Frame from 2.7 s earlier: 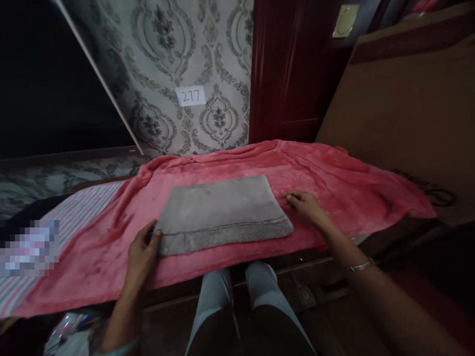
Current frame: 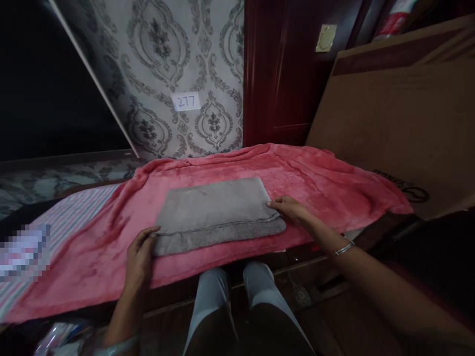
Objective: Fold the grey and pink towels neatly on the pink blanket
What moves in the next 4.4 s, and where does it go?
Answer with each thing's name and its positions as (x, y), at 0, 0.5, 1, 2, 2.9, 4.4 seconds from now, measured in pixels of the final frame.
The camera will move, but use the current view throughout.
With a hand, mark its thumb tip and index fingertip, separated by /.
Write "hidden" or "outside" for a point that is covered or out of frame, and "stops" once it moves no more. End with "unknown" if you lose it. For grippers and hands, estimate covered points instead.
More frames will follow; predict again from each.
left hand: (157, 233)/(160, 227) (160, 235)/(161, 230) (158, 235)/(159, 229) (191, 215)/(201, 205) (206, 208)/(204, 194) (188, 243)/(184, 224)

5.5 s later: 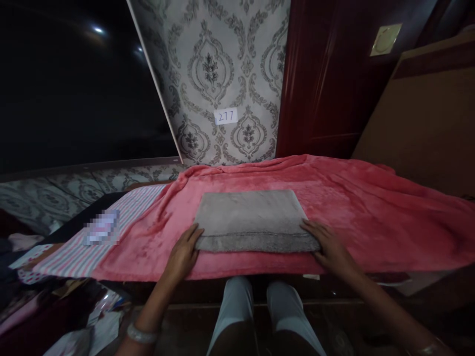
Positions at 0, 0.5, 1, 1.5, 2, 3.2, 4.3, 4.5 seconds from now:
folded grey towel: (252, 221) (251, 189) (248, 222) (249, 222) (245, 223) stops
left hand: (191, 249)/(202, 231) (182, 180)/(180, 176) (206, 194)/(205, 200) stops
right hand: (314, 248)/(298, 226) (316, 173)/(318, 170) (283, 187)/(280, 194) (282, 193)/(283, 195) (265, 196)/(268, 191) stops

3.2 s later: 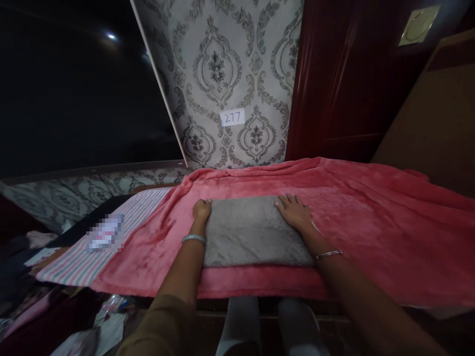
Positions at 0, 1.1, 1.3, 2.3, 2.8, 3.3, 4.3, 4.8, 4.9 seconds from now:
folded grey towel: (252, 230) (252, 231) (251, 231) (256, 227) (251, 227) (251, 229) (245, 227) (246, 220) (258, 223)
left hand: (209, 200)/(207, 205) (209, 200)/(207, 205) (209, 200)/(208, 205) (237, 221)/(234, 207) (202, 215)/(198, 208) (211, 217)/(208, 221) (206, 213)/(208, 217) unknown
right hand: (277, 202)/(279, 197) (277, 202)/(279, 197) (277, 203)/(279, 198) (274, 247)/(267, 230) (312, 225)/(309, 212) (304, 212)/(300, 211) (299, 209)/(299, 215) (293, 203)/(296, 207) unknown

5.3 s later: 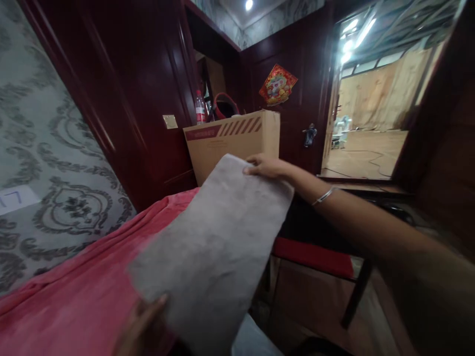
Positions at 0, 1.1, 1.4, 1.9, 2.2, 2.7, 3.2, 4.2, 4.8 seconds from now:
folded grey towel: (217, 247) (338, 229) (336, 229) (336, 229) (336, 224) (330, 220) (330, 220) (329, 217) (327, 215)
right hand: (244, 174)/(241, 170) (353, 161)/(349, 165) (397, 197)/(397, 214) (379, 210)/(369, 217) (379, 206)/(370, 215) (377, 204)/(366, 213) (384, 207)/(378, 210) (342, 213)/(335, 183) (343, 210)/(337, 186)

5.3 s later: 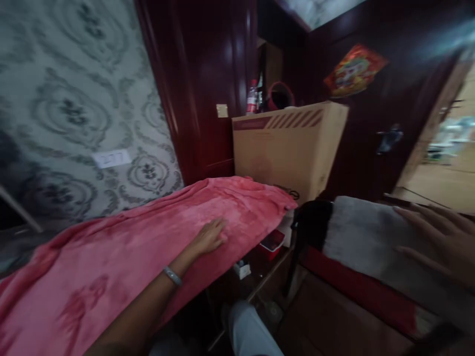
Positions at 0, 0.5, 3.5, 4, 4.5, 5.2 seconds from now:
pink fleece blanket: (160, 252) (160, 252) (158, 262) (162, 258) (170, 253) (170, 253)
left hand: (224, 241)/(228, 222) (134, 290)/(129, 272) outside outside outside (133, 251)/(129, 244)

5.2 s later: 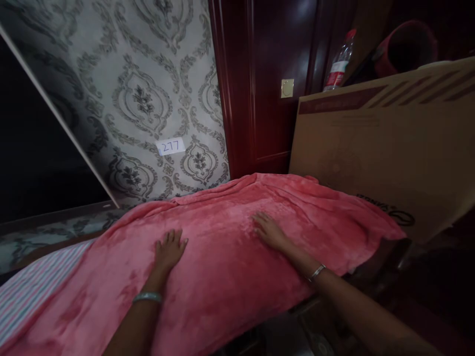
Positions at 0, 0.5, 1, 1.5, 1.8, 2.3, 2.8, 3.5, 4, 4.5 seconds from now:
pink fleece blanket: (223, 252) (223, 252) (220, 253) (214, 248) (210, 243) (209, 241) (210, 251) (208, 250) (209, 251) (204, 249)
left hand: (183, 238)/(180, 229) (186, 243)/(182, 233) (178, 238)/(180, 234) (177, 232)/(179, 233) (173, 226)/(176, 228) (173, 225)/(177, 226) (168, 236)/(170, 238) (113, 253)/(116, 255) (116, 253)/(117, 253) (138, 231)/(141, 232)
right hand: (256, 230)/(251, 218) (240, 215)/(234, 211) (229, 221)/(226, 220) (227, 219)/(226, 222) (221, 221)/(218, 214) (225, 211)/(222, 213) (227, 221)/(227, 225) stops

